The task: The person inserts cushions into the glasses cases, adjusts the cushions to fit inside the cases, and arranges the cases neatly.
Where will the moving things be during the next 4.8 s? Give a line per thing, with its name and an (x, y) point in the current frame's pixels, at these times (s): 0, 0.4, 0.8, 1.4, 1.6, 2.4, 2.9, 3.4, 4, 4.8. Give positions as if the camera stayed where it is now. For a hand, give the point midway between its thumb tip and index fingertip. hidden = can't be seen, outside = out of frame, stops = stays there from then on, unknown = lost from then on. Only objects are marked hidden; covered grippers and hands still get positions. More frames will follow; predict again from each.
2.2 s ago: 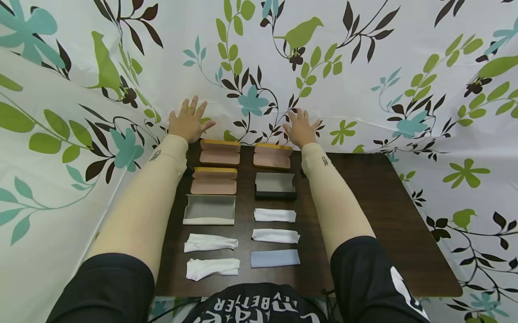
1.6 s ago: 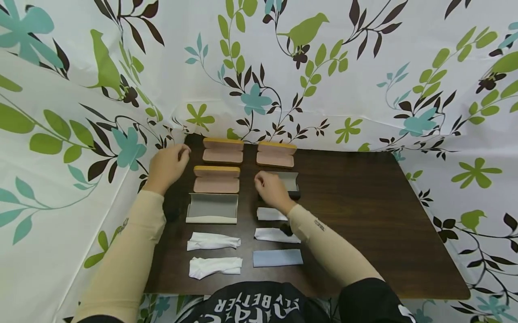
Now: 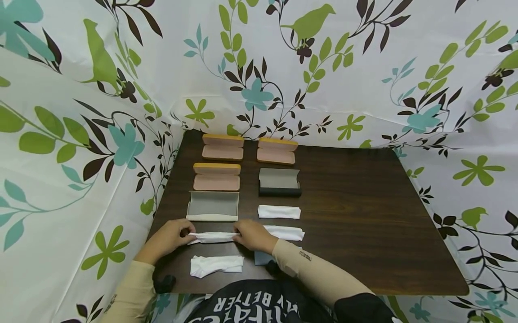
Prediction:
white cloth cushion: (214, 238) (212, 222) (212, 215) (211, 209) (211, 209) (212, 211) (212, 211) (212, 211) (212, 211) hidden
left hand: (189, 240) (187, 226) (186, 217) (187, 209) (188, 209) (182, 193) (186, 197) (185, 201) (184, 208) (184, 212)
right hand: (230, 240) (228, 227) (227, 216) (225, 213) (225, 212) (234, 200) (231, 199) (231, 203) (231, 210) (232, 215)

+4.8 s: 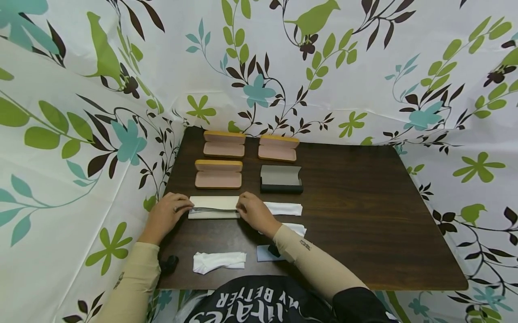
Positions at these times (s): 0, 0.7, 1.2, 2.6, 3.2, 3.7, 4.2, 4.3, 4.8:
wrinkled white cloth cushion: (219, 261) (219, 261) (219, 261) (218, 252) (217, 231) (219, 220) (219, 212) (220, 210) (221, 205)
left hand: (186, 209) (186, 218) (189, 229) (187, 258) (193, 237) (196, 225) (196, 212) (196, 210) (198, 203)
right hand: (234, 212) (234, 216) (237, 225) (239, 254) (234, 232) (234, 220) (235, 211) (235, 210) (236, 204)

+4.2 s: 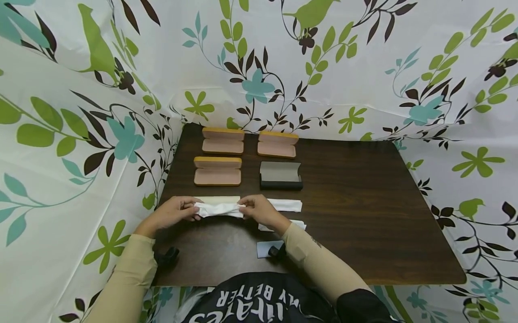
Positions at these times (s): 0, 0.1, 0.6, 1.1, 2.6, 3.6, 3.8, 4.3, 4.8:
wrinkled white cloth cushion: (219, 209) (219, 207) (220, 202) (220, 193) (220, 176) (216, 178) stops
left hand: (196, 210) (195, 208) (197, 201) (195, 192) (196, 172) (193, 173) (193, 172) (190, 156) (194, 162)
right hand: (234, 209) (234, 207) (235, 201) (235, 191) (234, 173) (230, 175) (232, 174) (237, 158) (231, 163)

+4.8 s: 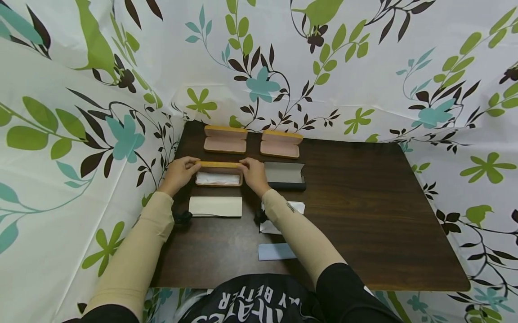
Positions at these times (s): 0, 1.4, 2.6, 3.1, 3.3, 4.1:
left hand: (196, 161) (194, 168) (194, 170) stops
right hand: (234, 163) (234, 170) (234, 173) (233, 173) (234, 175) (244, 171)

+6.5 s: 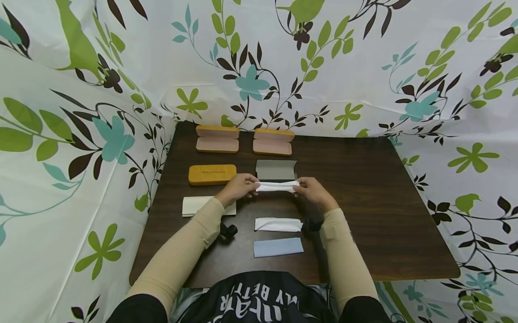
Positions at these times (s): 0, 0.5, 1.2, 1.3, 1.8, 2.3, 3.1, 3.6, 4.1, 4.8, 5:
white cloth cushion: (277, 187) (275, 182) (274, 177) stops
left hand: (258, 185) (256, 180) (255, 176) (255, 176) (255, 177) (255, 174) (259, 174) (258, 176) (257, 163) (259, 167) (259, 169)
right hand: (292, 189) (291, 182) (290, 177) (290, 176) (290, 178) (290, 176) (292, 173) (293, 178) (298, 163) (296, 167) (296, 168)

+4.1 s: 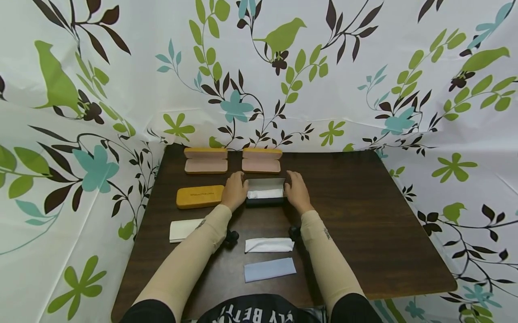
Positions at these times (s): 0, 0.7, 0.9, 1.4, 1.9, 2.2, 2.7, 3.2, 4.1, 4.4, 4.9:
white cloth cushion: (269, 245) (269, 245) (269, 245) (269, 245) (269, 245) (269, 245) (269, 245) (269, 245) (268, 244) (268, 244) (266, 228)
left hand: (244, 180) (247, 185) (247, 186) (247, 190) (247, 193) (247, 194) (247, 200) (247, 202) (249, 249) (246, 248) (249, 232)
right hand: (285, 179) (284, 182) (284, 184) (284, 187) (285, 192) (285, 192) (285, 198) (287, 198) (286, 248) (287, 247) (281, 232)

